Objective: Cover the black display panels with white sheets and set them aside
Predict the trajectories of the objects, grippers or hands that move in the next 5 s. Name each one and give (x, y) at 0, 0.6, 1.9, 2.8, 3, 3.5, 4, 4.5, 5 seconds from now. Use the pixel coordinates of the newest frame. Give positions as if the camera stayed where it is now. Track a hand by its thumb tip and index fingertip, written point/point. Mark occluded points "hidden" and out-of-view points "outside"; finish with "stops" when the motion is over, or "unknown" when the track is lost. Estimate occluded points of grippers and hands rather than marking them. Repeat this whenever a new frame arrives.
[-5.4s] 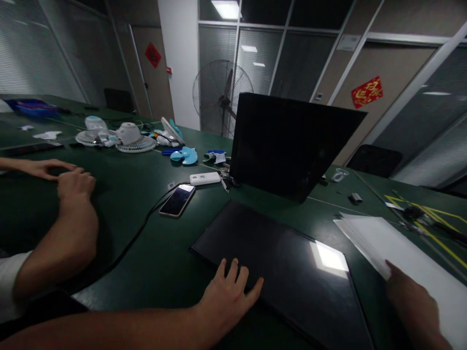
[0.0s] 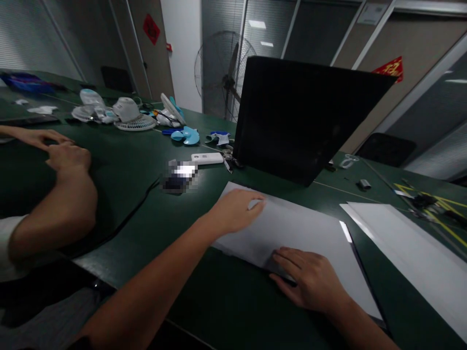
translucent greyish-white sheet: (292, 243) (286, 239) (255, 227) hidden hidden hidden hidden hidden hidden
matte white sheet: (414, 258) (444, 278) (344, 243) (284, 240) (282, 240) (273, 226) (269, 225) (269, 225) hidden
thin translucent white sheet: hidden hidden (417, 260) (417, 260) (417, 260) (417, 260) (417, 269) (417, 278) (287, 225)
left hand: (263, 207)/(266, 203) (236, 213)/(243, 207) (235, 201)/(241, 194) (232, 199)/(234, 188) (232, 198)/(233, 187) (224, 194)/(225, 184) (226, 194)/(226, 184) (226, 194)/(226, 185) (227, 188)/(226, 183)
right hand: (278, 272)/(273, 259) (371, 234)/(390, 232) (320, 249)/(300, 225) (333, 241)/(348, 245) (341, 243)/(355, 259) (348, 232)/(346, 229) unknown

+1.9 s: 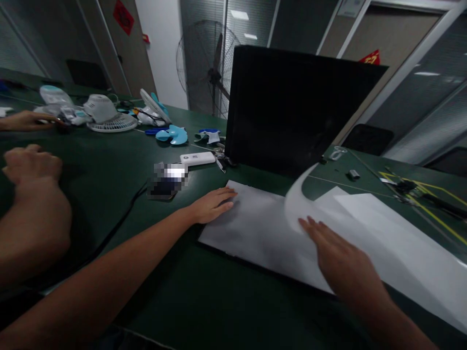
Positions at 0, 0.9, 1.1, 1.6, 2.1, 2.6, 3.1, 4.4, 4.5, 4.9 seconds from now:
matte white sheet: (347, 238) (285, 238) (283, 238) (273, 225) (269, 225) (269, 225) hidden hidden hidden hidden
thin translucent white sheet: (412, 248) (412, 248) (412, 248) (412, 248) (415, 257) (418, 267) (290, 226) (269, 225) stops
glossy white sheet: hidden hidden hidden hidden hidden (455, 271) (455, 271) (445, 278) (444, 275) (444, 280)
left hand: (233, 204)/(238, 195) (229, 201)/(230, 188) (229, 199)/(229, 188) (219, 195)/(220, 184) (221, 196)/(220, 185) (221, 196)/(221, 185) (223, 190)/(221, 184) (219, 195)/(222, 186) stops
right hand: (324, 247)/(302, 223) (334, 236)/(347, 238) (340, 237)/(354, 250) (345, 224)/(343, 221) unknown

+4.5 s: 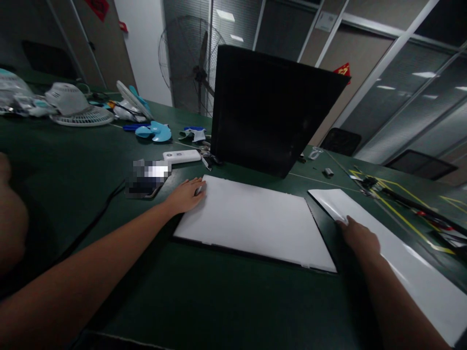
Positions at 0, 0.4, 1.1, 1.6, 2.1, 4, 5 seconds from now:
black display panel: hidden hidden hidden hidden hidden (350, 276) (343, 252)
glossy white sheet: (394, 253) (394, 257) (295, 219) (254, 219) (253, 219) (378, 274) (397, 254)
left hand: (204, 194)/(207, 184) (204, 194)/(208, 185) (204, 192)/(207, 184) (209, 198)/(205, 183) (201, 197)/(204, 183) (292, 245)/(285, 242) (317, 250)/(332, 250)
right hand: (339, 220)/(348, 219) (348, 225)/(351, 213) (292, 238)/(283, 228) (267, 258)/(254, 233) (305, 219)/(316, 214) unknown

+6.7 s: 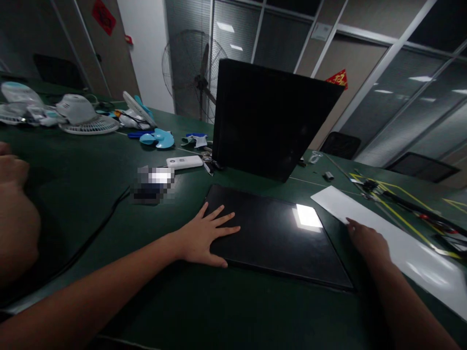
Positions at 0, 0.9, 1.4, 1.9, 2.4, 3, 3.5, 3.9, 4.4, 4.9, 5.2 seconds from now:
black display panel: (271, 231) (262, 223) (257, 218) (257, 218) (257, 218) (257, 218) hidden hidden hidden hidden hidden
thin translucent white sheet: hidden hidden hidden hidden hidden (396, 243) (396, 243) (396, 243) (394, 244) (280, 222) (275, 219)
glossy white sheet: (390, 241) (388, 243) (386, 244) (391, 250) (383, 231) (270, 225) (256, 219) stops

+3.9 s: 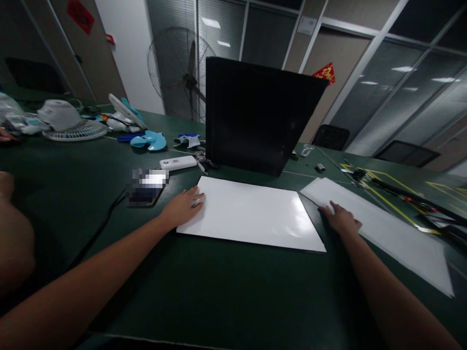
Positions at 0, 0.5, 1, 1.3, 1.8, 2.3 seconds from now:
thin translucent white sheet: (379, 227) (377, 224) (272, 212) (270, 211) (253, 213) (246, 212)
right hand: (322, 207)/(331, 203) (331, 204)/(334, 206) (268, 237)/(260, 227) (307, 206)/(311, 201) (292, 212)/(301, 205) (302, 208)/(307, 204)

